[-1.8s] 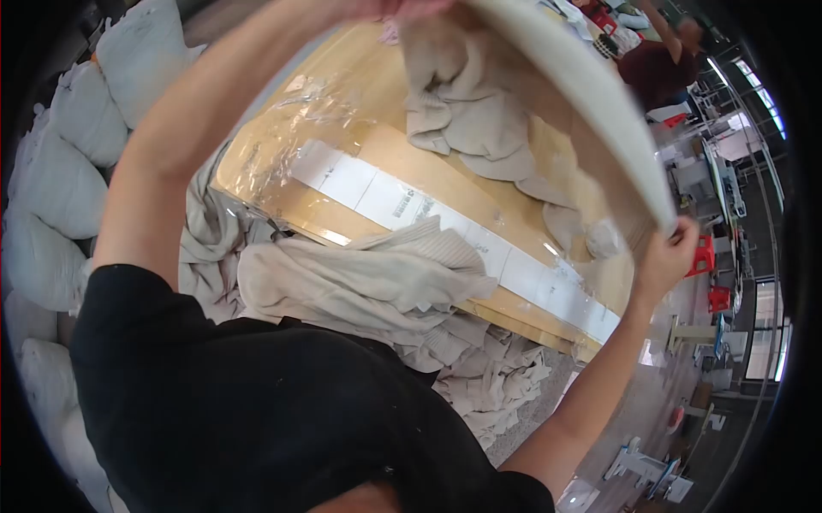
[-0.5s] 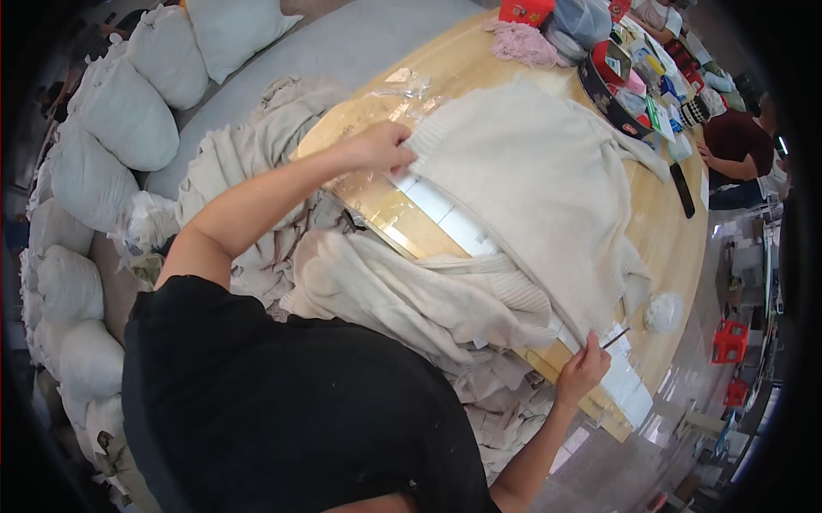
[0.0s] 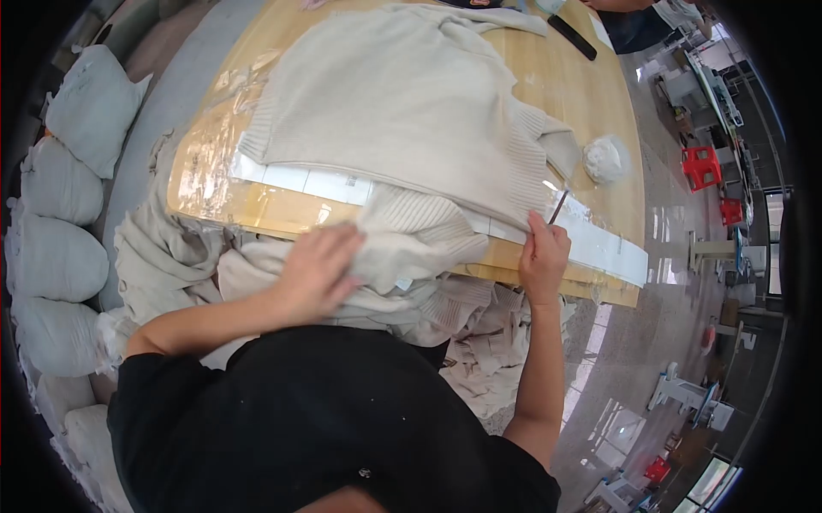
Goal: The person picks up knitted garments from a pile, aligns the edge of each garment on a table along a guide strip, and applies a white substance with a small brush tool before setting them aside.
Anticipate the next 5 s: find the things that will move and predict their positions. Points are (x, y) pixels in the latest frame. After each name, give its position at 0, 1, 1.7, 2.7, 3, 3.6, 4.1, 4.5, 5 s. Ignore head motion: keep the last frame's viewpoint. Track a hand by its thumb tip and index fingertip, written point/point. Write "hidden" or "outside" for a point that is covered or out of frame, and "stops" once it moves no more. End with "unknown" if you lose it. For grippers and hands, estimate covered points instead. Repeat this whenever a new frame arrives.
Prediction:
cream knitted sweater: (398, 109) (399, 110) (397, 116) (397, 116) (397, 116) (397, 116) (397, 116) (397, 116) (325, 69)
cream knitted sweater: (392, 250) (407, 322) stops
small thin brush: (557, 209) (643, 233) (636, 167) (528, 218) (473, 193) (365, 159) (295, 148) (610, 118) (627, 160)
left hand: (350, 269)/(353, 237) (530, 243)/(542, 236) (527, 292)/(549, 251) (529, 289)/(544, 259) (532, 280)/(546, 254) (531, 268)/(550, 241) (531, 282)/(551, 241) (423, 107)/(438, 40) outside
right hand: (534, 237)/(534, 215) (646, 233)/(650, 212) (649, 161)/(637, 167) (551, 219)/(551, 219) (494, 190)/(497, 191) (377, 149)/(382, 151) (310, 134)/(314, 133) (638, 125)/(632, 129) (649, 152)/(669, 150)

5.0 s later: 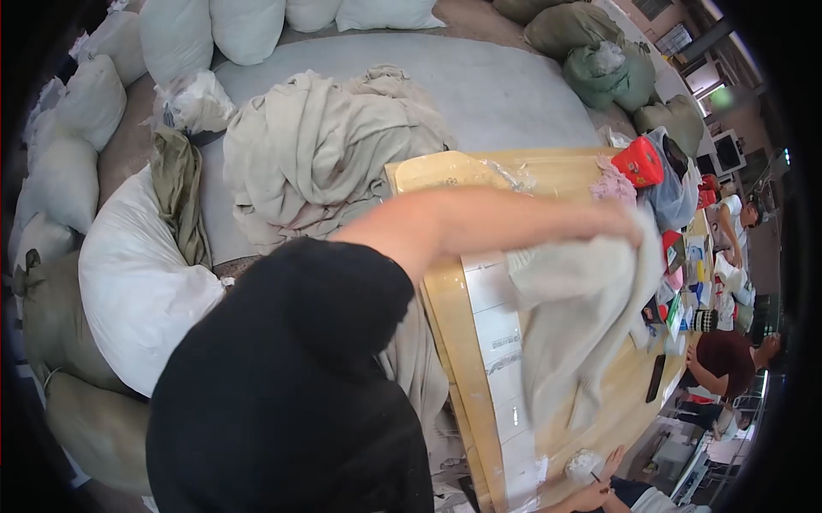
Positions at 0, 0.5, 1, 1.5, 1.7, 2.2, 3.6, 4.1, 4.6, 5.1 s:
cream knitted sweater: (584, 301) (369, 109) (316, 147) stops
cream knitted sweater: (417, 359) (417, 359) (417, 359) (362, 299) (393, 342) (439, 353) (442, 335) (439, 334) (426, 319) (426, 319)
small thin brush: (596, 478) (603, 462) (603, 462) (603, 462) (603, 462) (603, 462) (603, 462) (602, 464) (590, 488) (533, 485)
left hand: (634, 240)/(630, 226) (340, 57)/(337, 63) (381, 254)/(381, 256) (359, 181)/(371, 184) (387, 202)/(402, 205) (497, 248)/(492, 247) (495, 470)/(517, 470) (485, 482)/(516, 470) (475, 487)/(514, 473) (475, 487)/(514, 475)
right hand: (609, 484)/(619, 492) (593, 479)/(611, 467) outside (420, 427)/(432, 415) (503, 509)/(508, 502) (541, 465)/(538, 467) (522, 471)/(532, 474) (602, 467)/(611, 472) (596, 498)/(592, 495) (538, 497)/(539, 496)

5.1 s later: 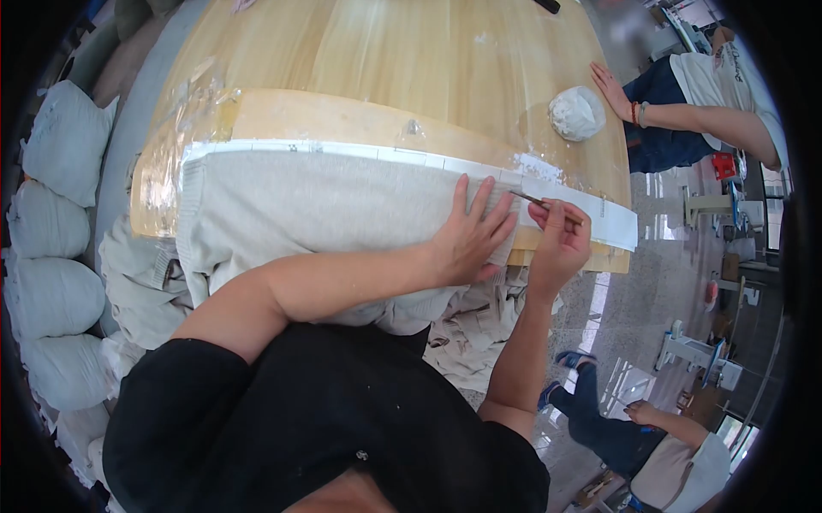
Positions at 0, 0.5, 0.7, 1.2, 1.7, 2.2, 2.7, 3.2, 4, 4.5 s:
cream knitted sweater: (321, 212) (321, 212) (321, 212) (321, 212) (321, 212) (330, 211) (387, 120) (377, 176) (354, 148) (363, 143)
small thin brush: (536, 201) (460, 183) (409, 171) (290, 154) (218, 149) (276, 196) (324, 131) (425, 30) (294, 175) (379, 2)
left hand: (497, 269)/(512, 214) (493, 263)/(507, 216) (495, 261)/(509, 213) (497, 247)/(509, 209) (501, 249)/(512, 216) (175, 274)/(169, 273) (254, 327)/(263, 307) (282, 323)/(272, 324) (251, 288)/(238, 279) (327, 306)/(350, 300)
right hand: (559, 205)/(561, 202) (477, 184)/(480, 181) (430, 169)/(435, 167) (292, 151)/(294, 149) (225, 140)/(225, 137) (291, 245)/(280, 241) unknown

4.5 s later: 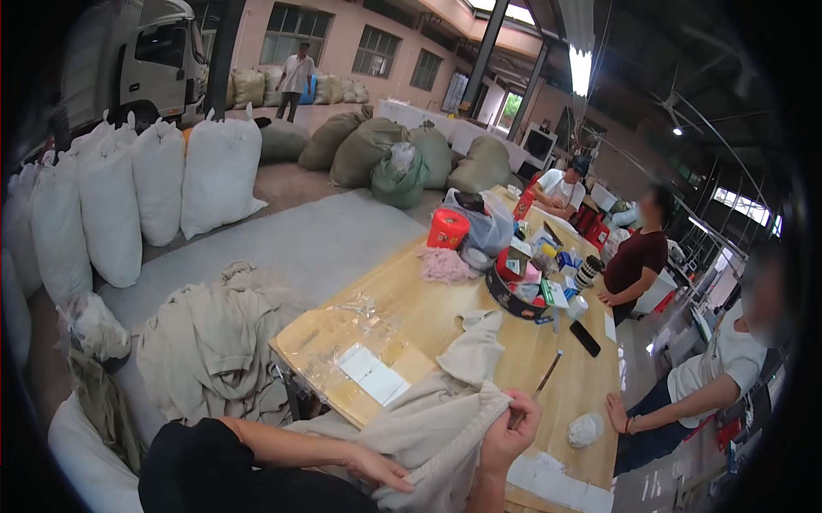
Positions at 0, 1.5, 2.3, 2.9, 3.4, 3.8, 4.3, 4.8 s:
cream knitted sweater: (437, 417) (443, 447) (442, 431) (530, 317) (474, 362) (463, 370) (456, 387) (446, 384)
small thin brush: (546, 377) (578, 399) (632, 442) (668, 385) (554, 442) (548, 456) (547, 462) (588, 478)
left hand: (407, 489)/(411, 496) (537, 406)/(540, 412) (433, 435)/(437, 424) (528, 296)/(524, 288) (381, 340)/(380, 336) (369, 356)/(374, 351) (428, 387)/(439, 373) (513, 478)/(525, 478)
right hand: (504, 402)/(513, 403) (523, 422)/(540, 417) (606, 455)/(613, 452) (632, 403)/(643, 398) (537, 465)/(538, 450) (532, 480)/(533, 462) (528, 486)/(532, 471) (577, 485)/(585, 473)

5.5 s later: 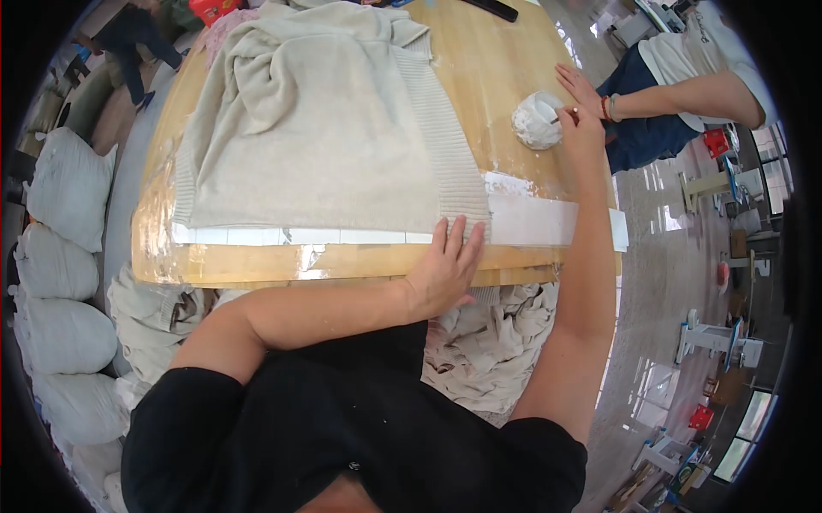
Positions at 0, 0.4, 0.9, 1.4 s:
small thin brush: (565, 117) (580, 137) (496, 229) (410, 221)
left hand: (471, 296)/(478, 241) (465, 287)/(481, 244) (470, 281)/(483, 245) (472, 271)/(478, 247)
right hand: (568, 113)/(570, 112) (609, 137)/(605, 141) (518, 224)/(521, 221) (426, 210)/(431, 207)

